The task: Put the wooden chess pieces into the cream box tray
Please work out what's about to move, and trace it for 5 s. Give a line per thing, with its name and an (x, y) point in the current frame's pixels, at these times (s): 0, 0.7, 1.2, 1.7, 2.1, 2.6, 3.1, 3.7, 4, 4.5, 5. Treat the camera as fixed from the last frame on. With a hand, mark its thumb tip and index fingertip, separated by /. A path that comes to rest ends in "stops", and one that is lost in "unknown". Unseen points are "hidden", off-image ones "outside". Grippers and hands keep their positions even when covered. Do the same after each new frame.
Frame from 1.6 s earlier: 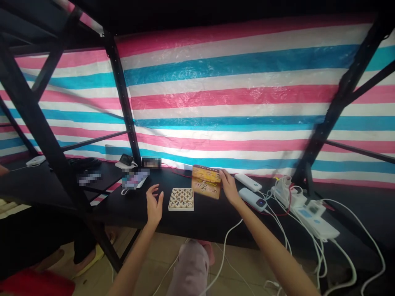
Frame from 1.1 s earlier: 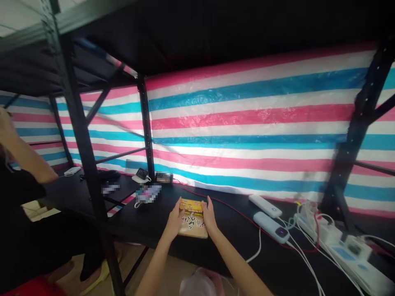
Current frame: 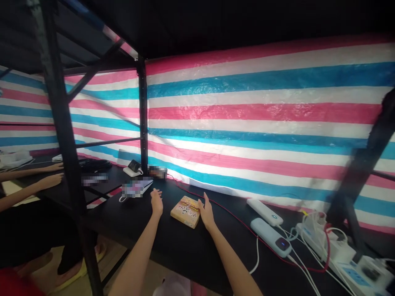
yellow printed box lid: (186, 211) (186, 211) (187, 212) (190, 200) (219, 179) (224, 197) stops
round wooden chess piece: hidden hidden hidden hidden (200, 200) (200, 200) (204, 207) (209, 206) hidden hidden hidden
left hand: (154, 190)/(160, 189) (177, 185)/(182, 193) (181, 193)/(186, 198) (176, 186)/(186, 184) (182, 189)/(185, 191) (183, 193)/(187, 196) (188, 198)/(190, 204) stops
right hand: (200, 201)/(205, 194) (205, 201)/(203, 196) (201, 205)/(200, 206) (202, 197)/(204, 190) (220, 189)/(223, 181) (207, 203)/(201, 197) (203, 212)/(201, 209) (208, 209)/(207, 208) (212, 208)/(203, 204) (199, 213)/(197, 209) (203, 208)/(201, 204)

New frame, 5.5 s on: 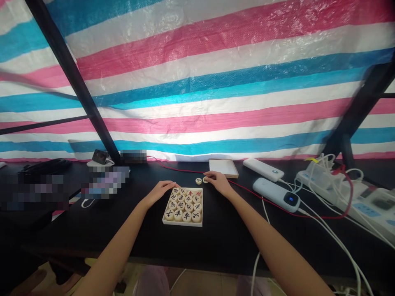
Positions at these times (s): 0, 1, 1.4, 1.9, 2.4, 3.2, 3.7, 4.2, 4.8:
round wooden chess piece: (197, 200) (197, 200) (197, 198) (197, 198) (210, 182) (207, 177) stops
right hand: (206, 178)/(203, 176) (203, 179)/(199, 175) (196, 204)/(193, 197) (198, 204)/(196, 197) (208, 180)/(207, 180) (211, 178)/(205, 174) (209, 178)/(209, 178) (210, 179)/(211, 179) (209, 176)/(209, 178)

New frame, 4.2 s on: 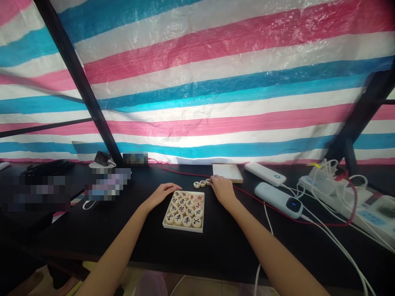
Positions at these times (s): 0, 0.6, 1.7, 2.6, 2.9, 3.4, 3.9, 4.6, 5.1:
cream box tray of chess pieces: (185, 210) (185, 210) (185, 210) (183, 223) stops
round wooden chess piece: (184, 195) (184, 195) (184, 195) (179, 205) (179, 204) (190, 184) (191, 188) stops
round wooden chess piece: (182, 201) (182, 201) (182, 201) (182, 201) (182, 201) (182, 201) (182, 201) (182, 201) (176, 216)
right hand: (211, 182)/(212, 183) (210, 179)/(210, 181) (192, 203)/(189, 201) (182, 209)/(176, 203) (182, 210)/(179, 201) (190, 188)/(188, 181) (193, 189)/(190, 187) (181, 219)/(178, 212) (177, 222)/(176, 214)

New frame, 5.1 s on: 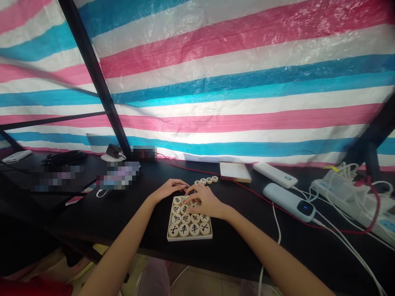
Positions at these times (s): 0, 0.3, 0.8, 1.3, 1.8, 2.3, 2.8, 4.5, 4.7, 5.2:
round wooden chess piece: (185, 209) (185, 209) (201, 189) stops
right hand: (185, 215)/(183, 207) (186, 212)/(184, 207) (201, 188)/(204, 187) (202, 188)/(204, 187) (202, 191)/(202, 189) (201, 189)/(198, 189) (200, 192)/(198, 190) (174, 243)/(167, 245) (188, 200)/(182, 202) (192, 207)/(193, 206)

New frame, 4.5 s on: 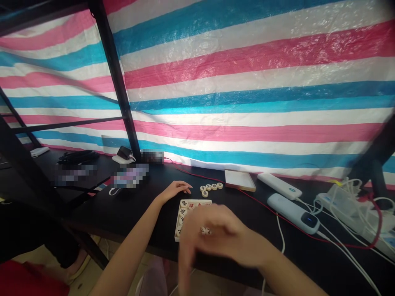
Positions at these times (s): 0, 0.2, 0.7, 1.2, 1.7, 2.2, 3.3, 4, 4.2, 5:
round wooden chess piece: (199, 211) (199, 211) (200, 211) (204, 211) (217, 195) (215, 193) (212, 192) (212, 191) hidden hidden
round wooden chess piece: (210, 220) (210, 220) (210, 220) (210, 220) (210, 220) (210, 220) (210, 220) (210, 220) (210, 220) (209, 210)
right hand: (192, 231)/(184, 235) (196, 202)/(191, 203) (199, 210)/(199, 210) (202, 216)/(203, 210) (215, 192)/(213, 193) (218, 196)/(217, 194) (213, 194)/(217, 196) (215, 192)/(213, 194) (208, 195)/(205, 195) (210, 213)/(207, 207)

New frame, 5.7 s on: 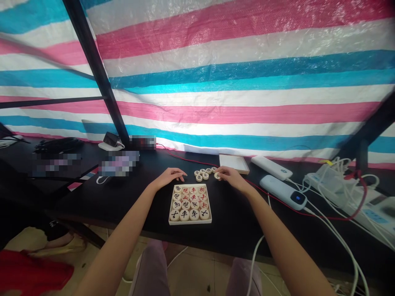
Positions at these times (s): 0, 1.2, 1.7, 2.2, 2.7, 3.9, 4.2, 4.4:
round wooden chess piece: (178, 188) (178, 188) (178, 188) (178, 188) (178, 188) (198, 197) (201, 202) (204, 183)
right hand: (217, 174)/(215, 174) (214, 179)/(214, 178) (216, 175)/(212, 168) (222, 172)/(214, 166) (181, 195)/(175, 190) (197, 192)/(194, 190) (199, 205)/(197, 201) (204, 185)/(204, 184)

